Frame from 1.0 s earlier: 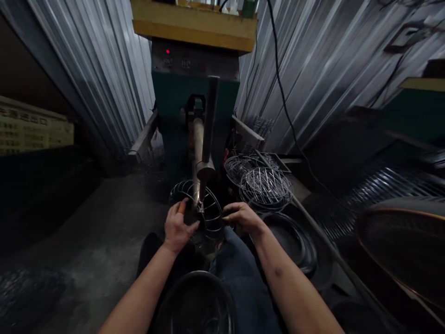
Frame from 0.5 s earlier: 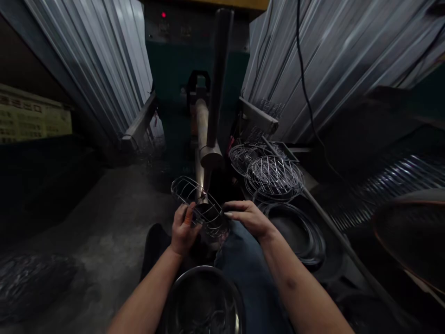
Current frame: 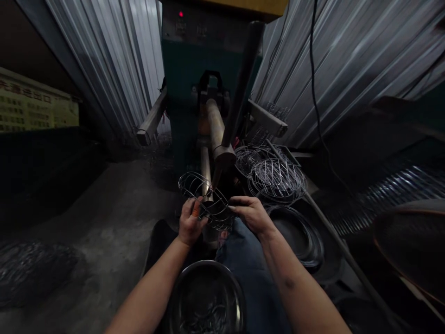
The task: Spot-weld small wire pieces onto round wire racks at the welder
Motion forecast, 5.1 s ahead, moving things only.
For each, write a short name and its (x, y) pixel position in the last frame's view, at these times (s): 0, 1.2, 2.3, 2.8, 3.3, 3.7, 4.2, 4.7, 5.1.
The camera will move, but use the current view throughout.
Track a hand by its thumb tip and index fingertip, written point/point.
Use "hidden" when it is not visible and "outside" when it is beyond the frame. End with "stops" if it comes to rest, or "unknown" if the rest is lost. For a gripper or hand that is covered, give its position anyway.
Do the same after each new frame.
round wire rack: (205, 200) (209, 202) stops
left hand: (205, 213)/(199, 200) (211, 214)/(197, 196) (209, 212)/(197, 199) (206, 207)/(197, 202) (200, 201)/(196, 190) (207, 195)/(207, 192) (207, 195)/(206, 195) (207, 193)/(205, 193) (205, 197)/(208, 193)
right hand: (227, 208)/(227, 201) (233, 208)/(231, 203) (235, 208)/(232, 202) (221, 193)/(222, 190) (221, 196)/(223, 193) (220, 196)/(223, 193) (219, 198)/(221, 193) (218, 199)/(218, 197) (222, 200)/(222, 197)

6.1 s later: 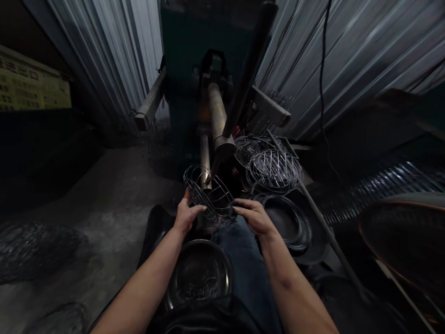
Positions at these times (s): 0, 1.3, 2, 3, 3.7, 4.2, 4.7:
left hand: (203, 206)/(194, 187) (201, 197)/(199, 197) (207, 185)/(209, 180) (205, 185)/(208, 182) (199, 186)/(192, 179) (204, 193)/(203, 195) (199, 193)/(197, 196)
right hand: (233, 207)/(231, 201) (221, 186)/(220, 183) (222, 195)/(221, 193) (220, 193)/(220, 192) (224, 193)/(223, 190) (228, 201)/(229, 200) (227, 192)/(228, 191)

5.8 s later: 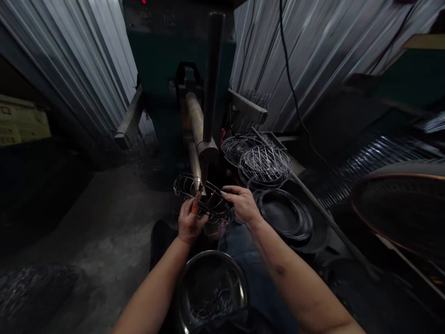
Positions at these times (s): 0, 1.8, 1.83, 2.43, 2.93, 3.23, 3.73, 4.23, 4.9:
left hand: (206, 211)/(200, 196) (209, 208)/(191, 193) (209, 208)/(191, 193) (206, 206)/(193, 194) (203, 206)/(192, 197) (205, 203)/(195, 198) (201, 204)/(194, 201) (200, 206)/(196, 206) (199, 203)/(198, 204)
right hand: (220, 193)/(220, 191) (216, 188)/(216, 188) (216, 188)/(217, 188) (216, 186)/(215, 184) (214, 191)/(213, 187) (212, 185)/(213, 186) (214, 186)/(216, 184) (224, 196)/(223, 191) (222, 192)/(221, 189)

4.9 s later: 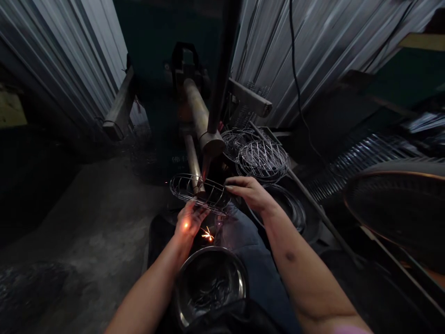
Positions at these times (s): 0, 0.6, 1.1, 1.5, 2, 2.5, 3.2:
round wire rack: (202, 194) (200, 192) (202, 192) (204, 193) (202, 198) (194, 205) (150, 210)
left hand: (197, 199)/(196, 200) (195, 197)/(193, 199) (194, 196)/(197, 202) (210, 218)/(204, 201) (202, 209)/(195, 194) (196, 221)/(199, 210) (167, 224)/(152, 210)
right hand: (224, 188)/(222, 185) (225, 186)/(225, 184) (220, 181)/(219, 181) (236, 197)/(234, 193) (222, 194)/(220, 196) (214, 218)/(219, 233) (191, 253)/(195, 255)

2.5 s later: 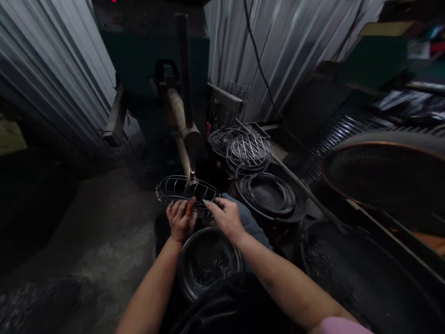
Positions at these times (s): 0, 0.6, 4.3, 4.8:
round wire rack: (188, 196) (151, 203) hidden hidden
round wire rack: (249, 151) (249, 151) (264, 141) (272, 146)
left hand: (193, 211)/(194, 200) (168, 215)/(153, 203) unknown
right hand: (205, 201)/(211, 214) (188, 228)/(192, 232) (271, 149)/(272, 143) (285, 157)/(288, 152)

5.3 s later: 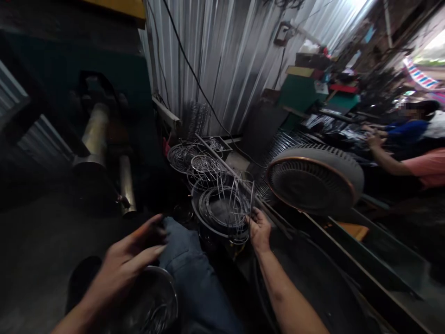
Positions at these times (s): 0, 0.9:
round wire rack: (229, 209) (275, 245)
left hand: (167, 245)/(158, 223) (199, 256)/(197, 234)
right hand: (245, 215)/(249, 208) (281, 259)/(284, 253)

